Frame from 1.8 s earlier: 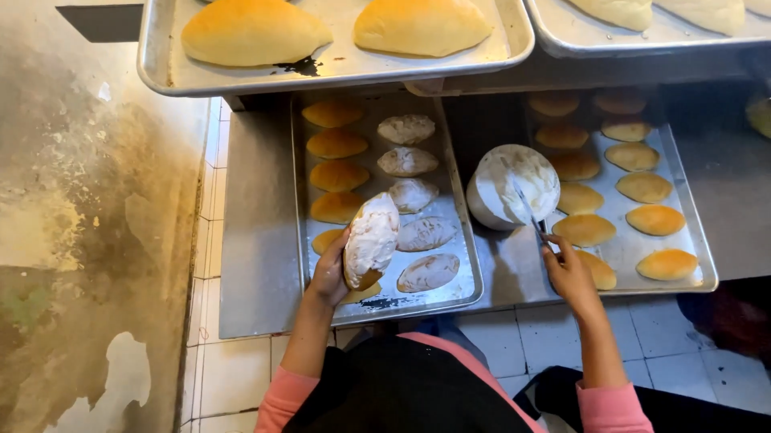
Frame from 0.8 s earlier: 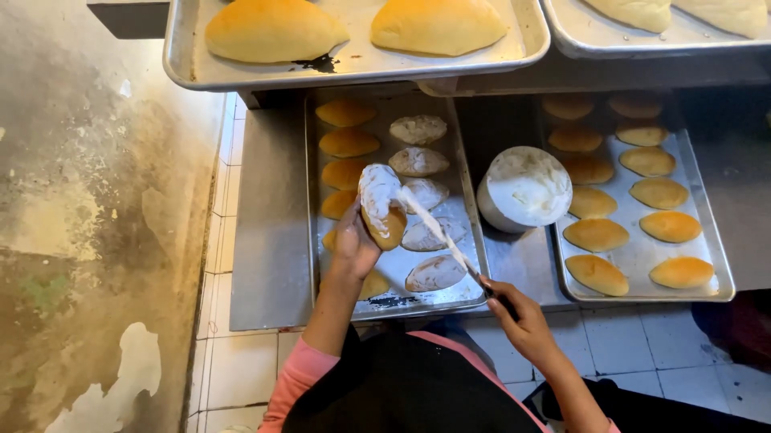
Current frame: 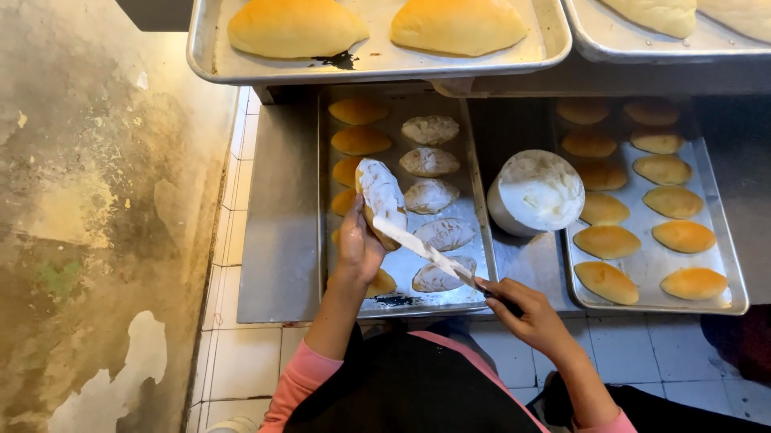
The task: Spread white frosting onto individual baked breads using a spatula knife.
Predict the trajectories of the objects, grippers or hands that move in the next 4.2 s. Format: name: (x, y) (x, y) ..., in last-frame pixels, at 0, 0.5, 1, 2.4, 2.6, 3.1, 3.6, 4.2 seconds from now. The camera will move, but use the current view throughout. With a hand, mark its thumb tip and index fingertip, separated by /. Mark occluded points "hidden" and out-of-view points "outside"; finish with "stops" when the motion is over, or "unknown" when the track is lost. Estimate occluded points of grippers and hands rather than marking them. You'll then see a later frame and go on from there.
spatula knife with dark handle: (457, 271) (471, 259) (484, 281) (456, 260) (459, 243) (470, 238) (458, 274) (462, 265)
right hand: (489, 304)/(480, 281) (505, 293)/(493, 267) (522, 307)/(504, 282) (489, 291)/(480, 267) (485, 281)/(480, 255) (494, 280)/(490, 250) (490, 308)/(483, 286) (488, 303)/(482, 278)

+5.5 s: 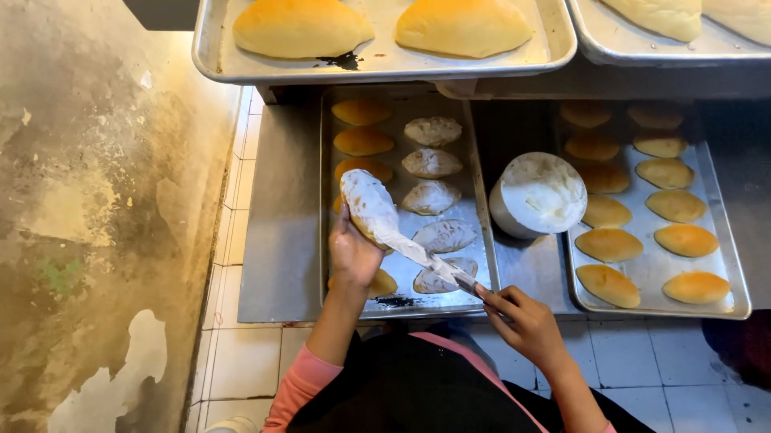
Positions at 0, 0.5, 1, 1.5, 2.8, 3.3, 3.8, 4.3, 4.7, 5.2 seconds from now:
spatula knife with dark handle: (455, 277) (454, 269) (481, 229) (493, 220) (552, 253) (564, 247) (540, 260) (489, 244) (457, 245) (471, 232)
oval bread with white frosting: (370, 208) (380, 208) (411, 212) (428, 221) hidden hidden hidden (423, 91) stops
left hand: (346, 205)/(365, 186) (356, 207)/(371, 189) (389, 213)/(403, 195) (401, 218)/(419, 210) (433, 156)/(443, 152) (463, 133)/(465, 125) (422, 162)/(417, 151) (435, 255)/(442, 245) (432, 274)/(431, 267) (426, 288)/(428, 278)
right hand: (488, 310)/(477, 284) (482, 300)/(474, 277) (503, 264)/(499, 238) (518, 257)/(515, 233) (554, 292)/(559, 276) (564, 289)/(569, 271) (544, 286)/(547, 270) (482, 278)/(494, 263) (462, 281)/(472, 265) (457, 270)/(483, 252)

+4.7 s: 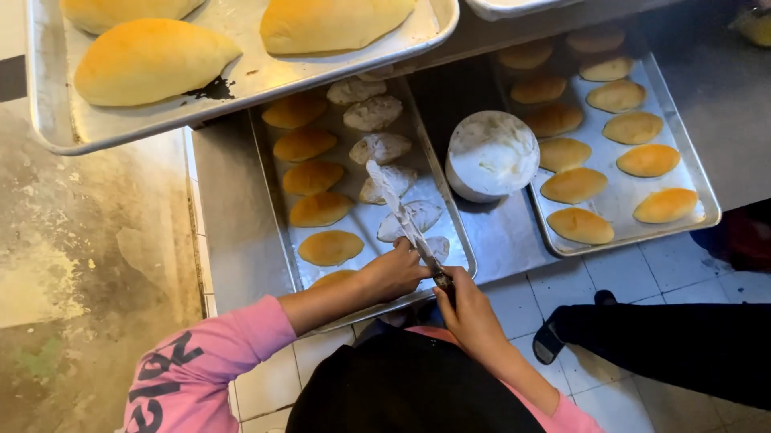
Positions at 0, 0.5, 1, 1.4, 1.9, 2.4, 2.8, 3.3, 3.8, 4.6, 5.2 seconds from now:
spatula knife with dark handle: (425, 253) (438, 233) (467, 207) (501, 208) (510, 225) (465, 220) (427, 229) (456, 197) (435, 215) (456, 208) (446, 237)
golden oval bread: (334, 280) (334, 280) (334, 280) (344, 289) (349, 297) (347, 241) (370, 199) (346, 172) (351, 176) (350, 186) (359, 213)
left hand: (410, 281)/(408, 272) (406, 296)/(407, 284) (386, 299)/(396, 291) (338, 294)/(323, 275) (350, 309)/(343, 292) (341, 249)/(358, 218) (344, 199)/(368, 184) (322, 179)/(350, 164) (330, 182)/(356, 171) (332, 188)/(359, 172) (337, 213)/(368, 200)
right hand: (436, 290)/(444, 270) (431, 276)/(456, 250) (459, 243)/(483, 220) (502, 235)/(513, 224) (525, 235)/(527, 237) (486, 260)/(475, 255) (444, 257)/(447, 239) (484, 227)/(486, 211) (468, 231)/(465, 218) (478, 228)/(482, 213) (475, 257)/(473, 242)

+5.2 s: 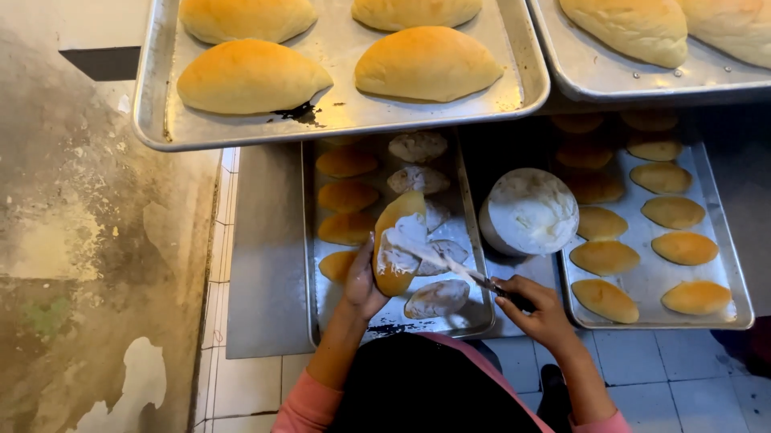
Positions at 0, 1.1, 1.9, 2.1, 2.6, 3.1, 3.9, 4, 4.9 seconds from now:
spatula knife with dark handle: (472, 275) (482, 293) (489, 291) (488, 285) (483, 289) (448, 284) (478, 294) (478, 309) (491, 290)
golden oval bread: (399, 243) (392, 286) (397, 295) (397, 288) (401, 278) (409, 272) (403, 262) (392, 258) (393, 261)
left hand: (371, 235)/(401, 227) (363, 281)/(394, 270) (370, 288)/(395, 267) (372, 283)/(398, 261) (376, 273)/(396, 248) (384, 264)/(409, 249) (377, 259)/(400, 243) (367, 256)/(393, 241) (365, 259)/(389, 241)
right hand: (499, 301)/(499, 285) (509, 328)/(510, 305) (512, 321)/(514, 300) (515, 321)/(517, 303) (507, 324)/(511, 305) (470, 317)/(473, 299) (504, 326)/(506, 305) (507, 336)/(508, 314) (518, 323)/(520, 296)

